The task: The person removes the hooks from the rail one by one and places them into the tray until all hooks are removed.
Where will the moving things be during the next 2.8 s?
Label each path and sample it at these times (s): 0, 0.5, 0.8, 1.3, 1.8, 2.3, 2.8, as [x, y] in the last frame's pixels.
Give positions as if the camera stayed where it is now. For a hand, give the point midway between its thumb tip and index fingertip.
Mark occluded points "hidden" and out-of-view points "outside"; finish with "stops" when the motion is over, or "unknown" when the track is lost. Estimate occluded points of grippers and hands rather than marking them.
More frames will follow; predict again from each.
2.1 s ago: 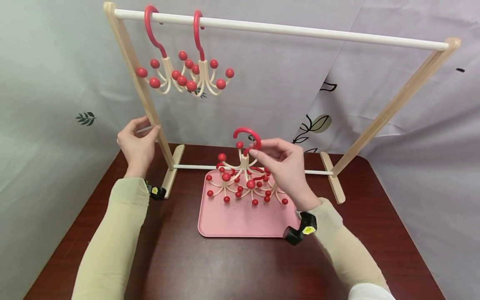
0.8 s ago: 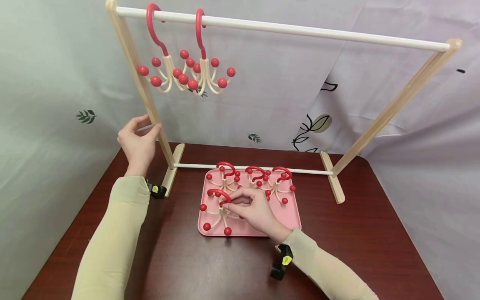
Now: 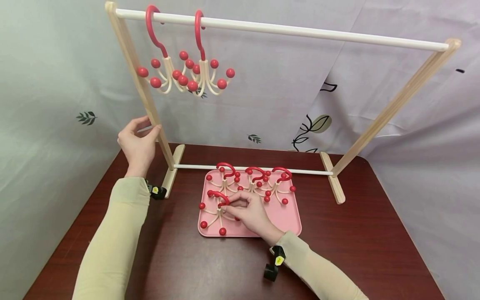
right hand: [220, 207] [221, 206] [224, 197] [234, 167] [240, 122] [234, 84] [218, 56]

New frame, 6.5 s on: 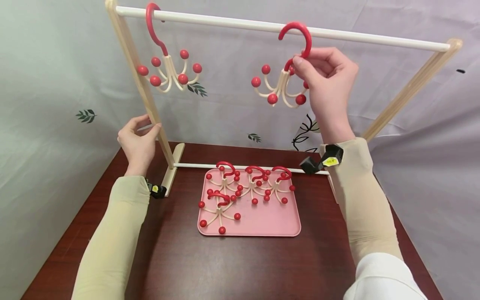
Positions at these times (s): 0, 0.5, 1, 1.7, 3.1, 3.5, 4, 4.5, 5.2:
red and cream multi-prong hook: [283, 76] [280, 112] [271, 144] [261, 190] [258, 213] stops
right hand: [297, 52] [288, 94] [279, 131] [267, 181] [262, 208] [262, 205] [262, 205] [263, 203] [281, 159]

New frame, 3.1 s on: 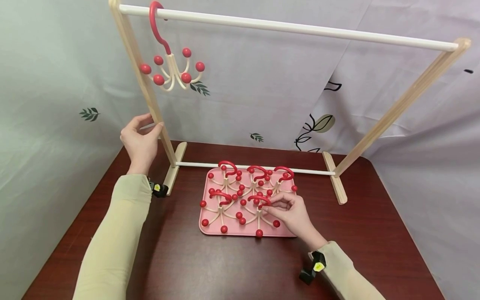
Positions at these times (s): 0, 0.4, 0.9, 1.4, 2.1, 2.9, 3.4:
right hand: [263, 208] [263, 205] [264, 205] [265, 203] [283, 159] [248, 101] [217, 66]

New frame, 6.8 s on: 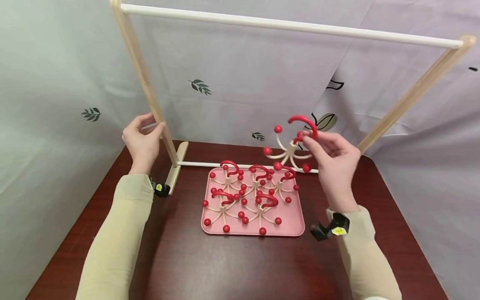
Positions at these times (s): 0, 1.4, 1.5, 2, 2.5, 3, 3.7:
red and cream multi-prong hook: [292, 148] [302, 209] [301, 211] [296, 215] [291, 217] [295, 216] [292, 212]
right hand: [306, 134] [312, 200] [311, 200] [305, 203] [299, 207] [302, 204] [300, 203]

